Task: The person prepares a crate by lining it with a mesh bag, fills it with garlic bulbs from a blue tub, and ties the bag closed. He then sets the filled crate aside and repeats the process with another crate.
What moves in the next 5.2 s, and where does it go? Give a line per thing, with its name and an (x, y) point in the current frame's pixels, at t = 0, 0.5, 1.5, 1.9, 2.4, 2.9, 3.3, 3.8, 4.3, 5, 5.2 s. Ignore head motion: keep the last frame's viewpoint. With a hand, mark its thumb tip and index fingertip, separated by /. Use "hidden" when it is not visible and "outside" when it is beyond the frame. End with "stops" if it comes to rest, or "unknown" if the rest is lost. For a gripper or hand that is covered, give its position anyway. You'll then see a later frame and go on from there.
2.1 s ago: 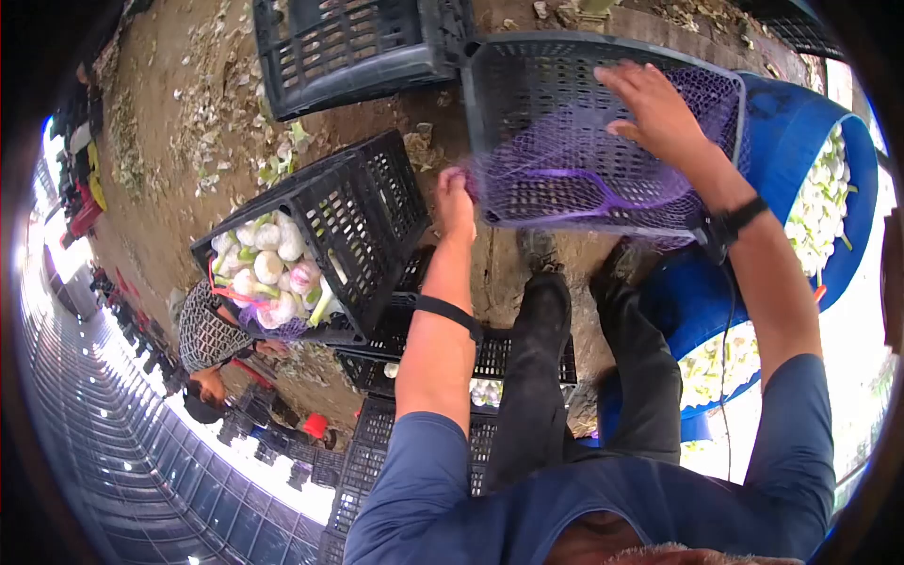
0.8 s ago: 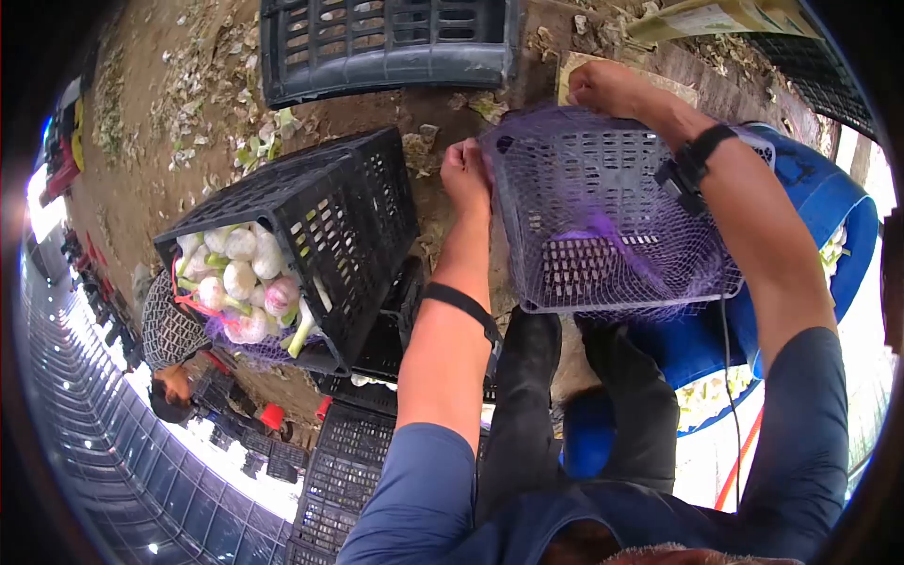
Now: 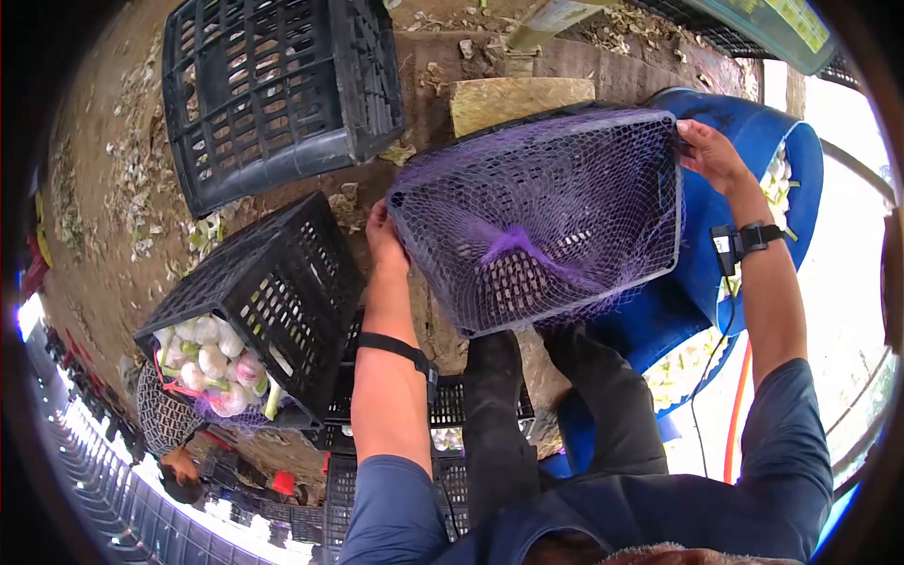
black plastic crate: (540, 215) (525, 212) (555, 229) (555, 229) (555, 229) (555, 229) (555, 229) (555, 229) (590, 238) (555, 320) (561, 355)
purple mesh bag: (534, 232) (522, 232) (582, 241) (597, 257) (584, 267) (581, 247) (579, 244) (535, 244) (572, 248) (546, 332) (551, 368)
left hand: (390, 198)/(396, 196) (409, 243)/(400, 231) (624, 324)/(621, 303) (675, 228)/(674, 215) (669, 217)/(664, 208) (672, 168)/(671, 165) (653, 136)/(652, 134) (632, 120)/(629, 116) (584, 196)/(578, 147) (454, 349)/(446, 334) (468, 396)/(461, 384)
right hand: (677, 124)/(671, 129) (676, 183)/(667, 181) (663, 288)/(658, 286) (660, 285)/(652, 288) (638, 276)/(632, 280) (626, 267)/(625, 272) (646, 245)/(643, 248) (626, 230)/(624, 236) (645, 282)/(656, 264) (613, 397)/(614, 382) (622, 410)/(618, 401)

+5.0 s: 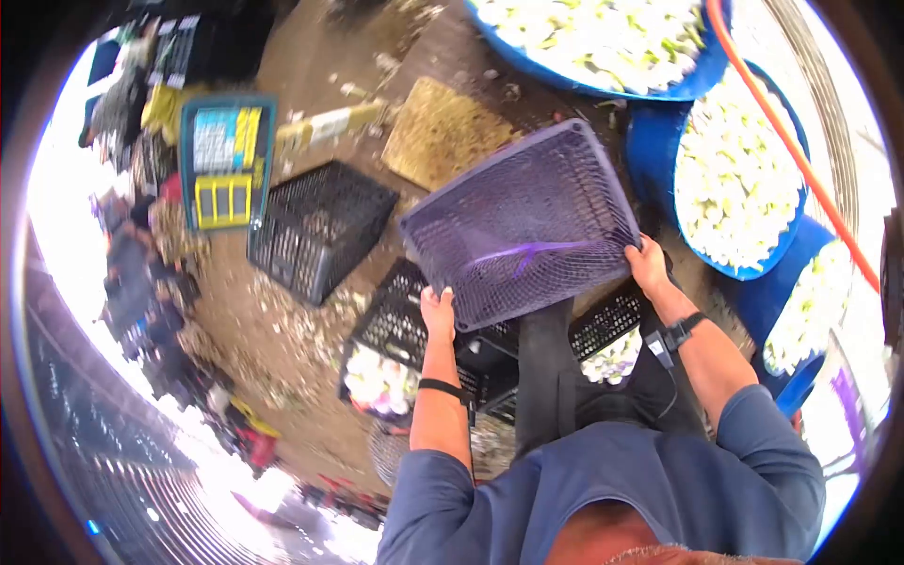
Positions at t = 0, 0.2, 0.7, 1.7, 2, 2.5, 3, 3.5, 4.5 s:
black plastic crate: (523, 226) (545, 247) (500, 209) (439, 156) stops
purple mesh bag: (523, 239) (549, 263) (509, 220) (439, 160) stops
handful of garlic bulbs: hidden hidden hidden hidden (708, 202) (746, 216) (566, 187) (455, 164) (455, 164)
left hand: (448, 290)/(440, 285) (477, 314)/(469, 308) (471, 294)/(465, 292) (722, 175)/(688, 174) (718, 167)/(696, 172) (747, 187)/(734, 174) (551, 174)/(529, 160) (438, 219)/(412, 222) (430, 212)/(413, 208)
right hand: (629, 248)/(624, 234) (656, 255)/(652, 248) (603, 173)/(600, 169) (744, 199)/(733, 209) (728, 175)/(713, 174) (768, 201)/(757, 196) (582, 177)/(575, 161) (535, 173)/(539, 156) (595, 159)/(609, 147)

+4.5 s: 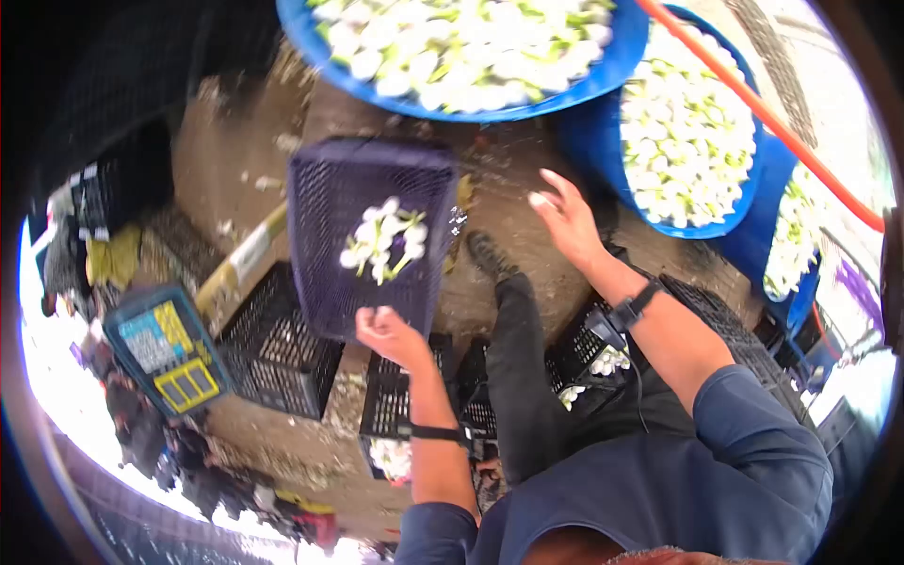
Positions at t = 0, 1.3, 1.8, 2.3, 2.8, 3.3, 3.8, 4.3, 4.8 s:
handful of garlic bulbs: hidden (711, 171) (540, 208) (351, 245) hidden hidden hidden hidden hidden
handful of garlic bulbs: hidden hidden hidden hidden hidden (676, 152) (743, 164) (396, 292) hidden
left hand: (384, 312)/(366, 312) (708, 144)/(698, 142) (510, 222)/(487, 206) (367, 277)/(354, 283) (679, 154)/(639, 142) (659, 122)/(653, 134) (725, 134)/(723, 150) (342, 295)/(365, 274) (480, 260)/(456, 249)
right hand: (536, 202)/(547, 176) (724, 175)/(713, 166) (595, 174)/(559, 166) (436, 232)/(439, 209) (727, 167)/(718, 174) (684, 130)/(670, 132) (759, 152)/(739, 144) (388, 252)/(368, 245) (599, 209)/(588, 199)

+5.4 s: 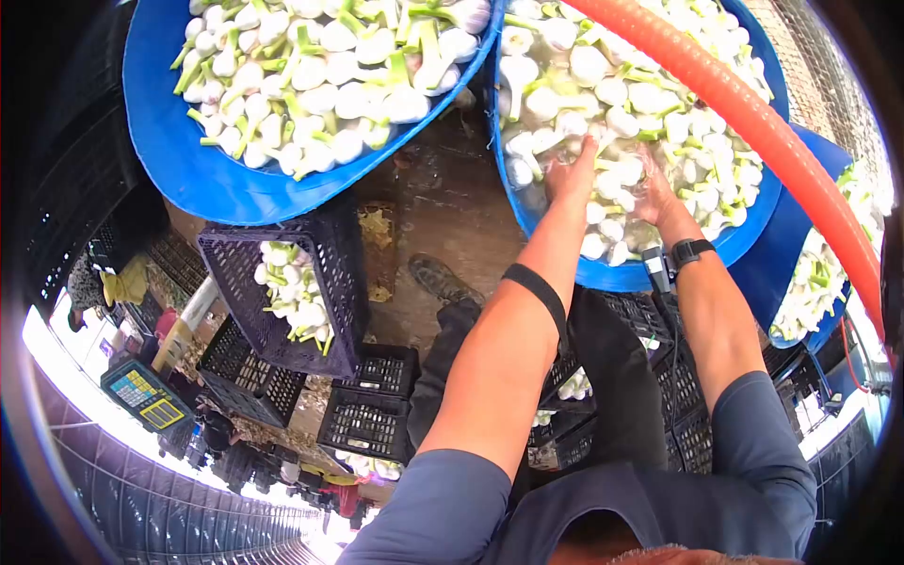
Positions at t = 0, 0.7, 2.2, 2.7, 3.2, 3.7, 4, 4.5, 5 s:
handful of garlic bulbs: (614, 186) (732, 231) hidden hidden hidden hidden hidden hidden hidden
handful of garlic bulbs: hidden hidden hidden hidden (654, 196) (656, 191) (265, 339) hidden hidden
left hand: (590, 142)/(547, 153) (724, 219)/(679, 169) (309, 274)/(267, 265) (323, 280)/(289, 261) (457, 304)/(435, 272) (414, 344)/(396, 317) (305, 348)/(300, 341) (305, 334)/(296, 331) (287, 277)/(270, 269)
right hand: (637, 144)/(611, 154) (770, 214)/(736, 192) (539, 173)/(530, 110) (660, 133)/(687, 101) (636, 196)/(642, 175) (656, 170)/(658, 155) (266, 343)/(251, 321) (295, 350)/(280, 332) (246, 142)/(278, 101)

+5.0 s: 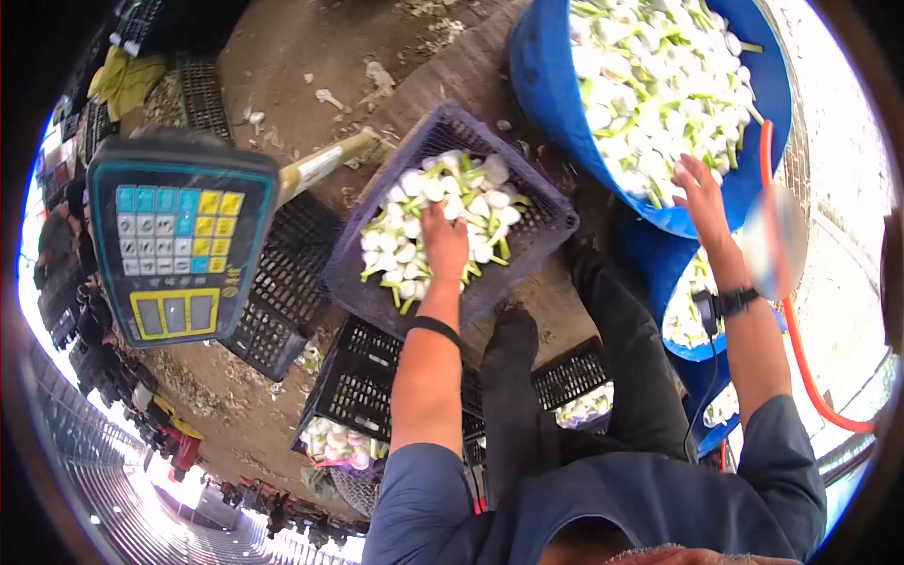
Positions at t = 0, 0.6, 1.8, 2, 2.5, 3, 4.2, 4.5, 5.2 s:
handful of garlic bulbs: hidden (659, 138) (394, 301) hidden hidden hidden hidden hidden hidden
handful of garlic bulbs: hidden hidden hidden hidden hidden hidden (675, 110) (663, 113) (593, 177)
left hand: (464, 221)/(439, 199) (645, 94)/(602, 111) (385, 316)/(368, 325) (488, 284)/(453, 261) (634, 71)/(587, 97) (663, 98)/(657, 107) (644, 50)/(600, 79) (635, 64)/(632, 86) (566, 154)/(537, 128)
right hand: (681, 166)/(683, 155) (670, 98)/(642, 108) (416, 318)/(433, 262) (609, 213)/(610, 189) (688, 85)/(676, 101) (684, 96)/(662, 94) (703, 76)/(694, 90) (668, 80)/(645, 84) (622, 167)/(599, 151)

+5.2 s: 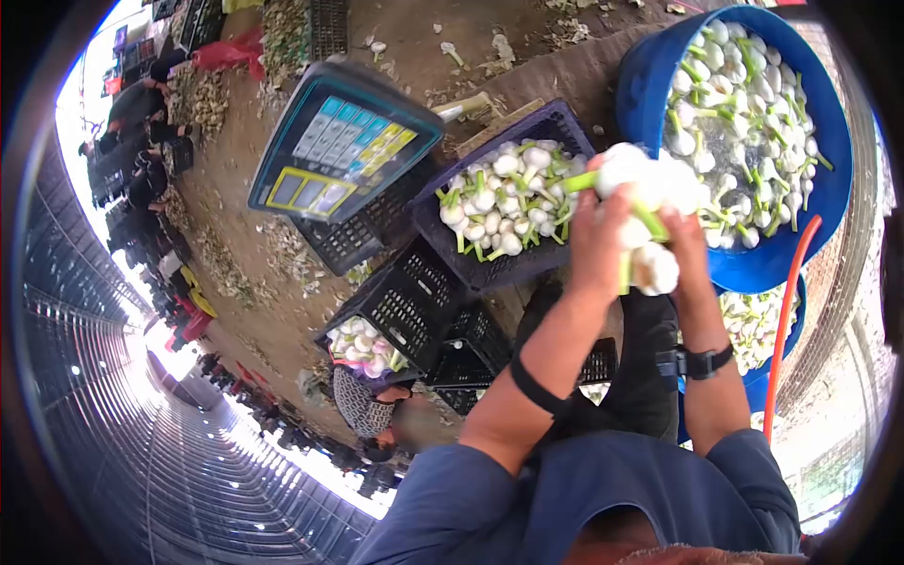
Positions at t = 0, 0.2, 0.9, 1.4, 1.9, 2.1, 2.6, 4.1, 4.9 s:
handful of garlic bulbs: (643, 205) (558, 198) (556, 157) hidden hidden hidden hidden hidden hidden
handful of garlic bulbs: hidden hidden hidden (745, 198) (723, 193) (735, 194) (637, 228) hidden hidden
left hand: (626, 187)/(617, 161) (526, 178)/(545, 168) (563, 162)/(538, 147) (722, 172)/(685, 144) (707, 166)/(686, 186) (713, 168)/(701, 176) (647, 228)/(634, 217) (721, 148)/(684, 131) (720, 135)/(692, 135)
right hand: (663, 205)/(655, 188) (569, 198)/(579, 173) (694, 245)/(696, 231) (770, 201)/(772, 206) (724, 168)/(703, 169) (741, 172)/(725, 165) (698, 205)/(678, 183) (794, 165)/(801, 169) (749, 146)/(735, 140)

